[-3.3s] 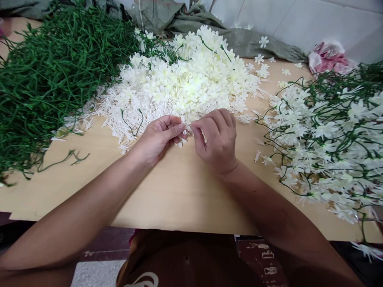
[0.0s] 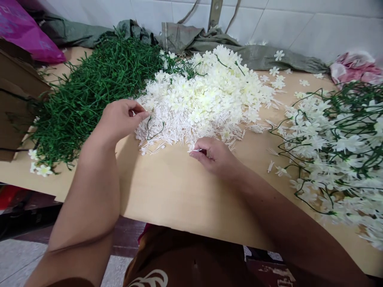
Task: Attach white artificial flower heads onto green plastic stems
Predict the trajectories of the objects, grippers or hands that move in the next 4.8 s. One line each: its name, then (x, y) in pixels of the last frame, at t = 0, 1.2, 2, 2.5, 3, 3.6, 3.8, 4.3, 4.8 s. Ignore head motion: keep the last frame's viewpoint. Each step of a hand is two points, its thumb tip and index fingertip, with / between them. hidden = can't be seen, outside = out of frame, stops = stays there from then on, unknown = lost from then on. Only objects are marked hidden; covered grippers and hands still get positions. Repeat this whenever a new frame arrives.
green plastic stem: (151, 136) (188, 158) (186, 162) (184, 162) (188, 160) (189, 159) (189, 159) (201, 143) (131, 104)
white flower head: (195, 151) (204, 137) (200, 141) (199, 146) (203, 142) (200, 145) (198, 145) (209, 133) (193, 142)
left hand: (153, 116)/(147, 118) (200, 140)/(197, 142) (197, 144)/(193, 147) (197, 147)/(194, 149) (199, 141)/(196, 151) (197, 146)/(189, 153) (196, 148)/(190, 154) (205, 144)/(204, 141) (122, 68)/(117, 81)
right hand: (191, 151)/(201, 157) (199, 140)/(211, 147) (198, 144)/(207, 151) (194, 148)/(209, 153) (201, 143)/(208, 150) (195, 149)/(208, 154) (195, 149)/(207, 154) (207, 132)/(217, 141) (178, 148)/(179, 146)

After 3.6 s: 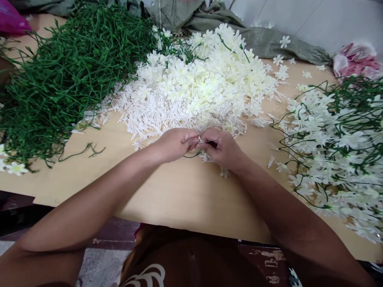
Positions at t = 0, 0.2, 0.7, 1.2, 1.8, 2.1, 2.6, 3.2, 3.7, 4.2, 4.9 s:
green plastic stem: (189, 155) (189, 155) (205, 138) (118, 90) (152, 139) (176, 136) (171, 133) (193, 113) stops
white flower head: (200, 140) (198, 139) (211, 127) (194, 136) (173, 148) (183, 140) (188, 140) (190, 146) (183, 144) (185, 146) (185, 146)
white flower head: hidden hidden hidden hidden hidden (191, 109) (191, 96) (210, 112) (207, 113) (207, 118) (208, 118)
left hand: (197, 140)/(189, 149) (195, 143)/(189, 149) (208, 140)/(206, 136) (103, 37)/(97, 56) (167, 95)/(170, 101) (183, 114)/(191, 104) (189, 96)/(189, 95) (210, 116)/(200, 117) (206, 117)/(196, 119) stops
right hand: (195, 144)/(209, 149) (195, 144)/(207, 150) (209, 125)/(219, 136) (176, 143)/(177, 141) (211, 120)/(209, 122) (218, 117)/(221, 118) (222, 108)/(225, 108) (214, 113)/(215, 118) (214, 113)/(213, 119) stops

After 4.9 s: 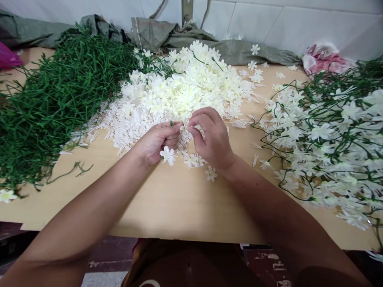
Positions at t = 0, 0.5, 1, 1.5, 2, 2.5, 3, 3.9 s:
green plastic stem: (171, 125) (176, 127) (167, 155) (166, 156) (165, 158) (173, 154) (174, 156) (178, 161)
white flower head: (168, 155) (172, 157) (178, 160) (178, 164) (178, 166) (189, 160) (189, 161) (190, 164)
white flower head: (186, 128) (184, 130) (187, 125) (186, 124) (188, 126) (194, 127) (189, 131) (189, 133)
left hand: (186, 128)/(174, 131) (192, 133)/(181, 133) (191, 127)/(181, 127) (186, 127)/(182, 126) (186, 129)/(182, 130) (182, 127)/(181, 132) (192, 126)/(179, 141) (187, 136)/(180, 145)
right hand: (190, 125)/(191, 131) (190, 128)/(189, 135) (190, 127)/(192, 129) (180, 133)/(190, 124) (184, 131)/(187, 130) (189, 126)/(199, 133) (187, 128)/(199, 137) (184, 136)/(193, 140)

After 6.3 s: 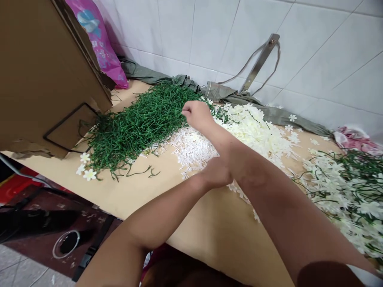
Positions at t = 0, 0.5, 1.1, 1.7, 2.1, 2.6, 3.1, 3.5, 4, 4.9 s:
green plastic stem: (183, 113) (251, 145) (265, 163) (216, 140) (230, 171) (231, 169) (229, 174) (232, 174) (231, 174) (235, 176)
white flower head: hidden hidden hidden hidden (237, 181) (236, 174) (243, 168) (244, 170) (244, 168) (248, 169)
left hand: (238, 171)/(237, 175) (243, 145)/(247, 149) (271, 170)/(264, 172) (228, 130)/(225, 134) (235, 180)/(236, 171) (237, 172)/(231, 172) (243, 171)/(237, 165) (249, 171)/(242, 167) (251, 173)/(240, 165) (257, 173)/(241, 166)
right hand: (182, 112)/(182, 117) (252, 142)/(252, 150) (265, 153)/(257, 162) (227, 178)/(223, 178) (251, 162)/(255, 166) (240, 176)/(245, 175) (245, 169)/(248, 168) (245, 170)/(247, 170) (246, 167)/(250, 169) (241, 172)/(250, 169)

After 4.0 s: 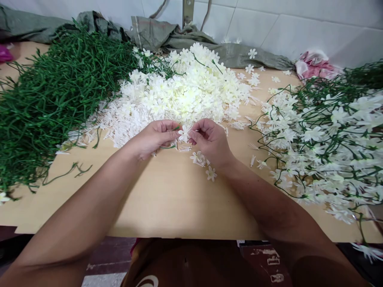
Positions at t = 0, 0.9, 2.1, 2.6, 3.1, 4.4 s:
green plastic stem: (170, 146) (172, 146) (177, 149) (178, 149) (183, 152) (186, 147)
white flower head: (185, 134) (187, 133) (191, 134) (189, 135) (190, 137) (195, 132)
left hand: (190, 137)/(182, 131) (193, 137)/(182, 133) (195, 129)/(179, 143) (196, 130)/(179, 143) (190, 131)/(181, 143) (187, 127)/(188, 135)
right hand: (185, 131)/(193, 133) (179, 140)/(191, 133) (190, 131)/(201, 140) (190, 132)/(201, 141) (188, 135)/(197, 143) (192, 127)/(197, 133)

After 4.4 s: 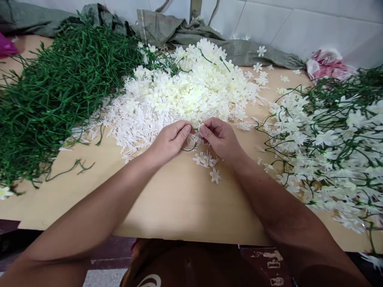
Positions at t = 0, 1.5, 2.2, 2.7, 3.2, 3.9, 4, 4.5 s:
green plastic stem: (190, 147) (188, 157) (166, 148) (167, 149) (168, 147) (170, 156) (170, 156) (173, 159)
white flower head: (200, 132) (173, 179) (160, 166) (158, 164) (157, 164) (166, 171) (165, 172) (172, 177)
left hand: (193, 127)/(193, 134) (197, 154)/(199, 155) (200, 132)/(187, 129) (198, 131)/(188, 131) (200, 134)/(189, 133) (204, 136)/(192, 136) (204, 135)/(192, 136) (204, 135)/(196, 139)
right hand: (198, 127)/(202, 133) (208, 130)/(211, 129) (207, 132)/(207, 133) (207, 127)/(203, 131) (202, 130)/(198, 133) (190, 137)/(195, 139) (194, 135)/(196, 140) (192, 130)/(199, 143)

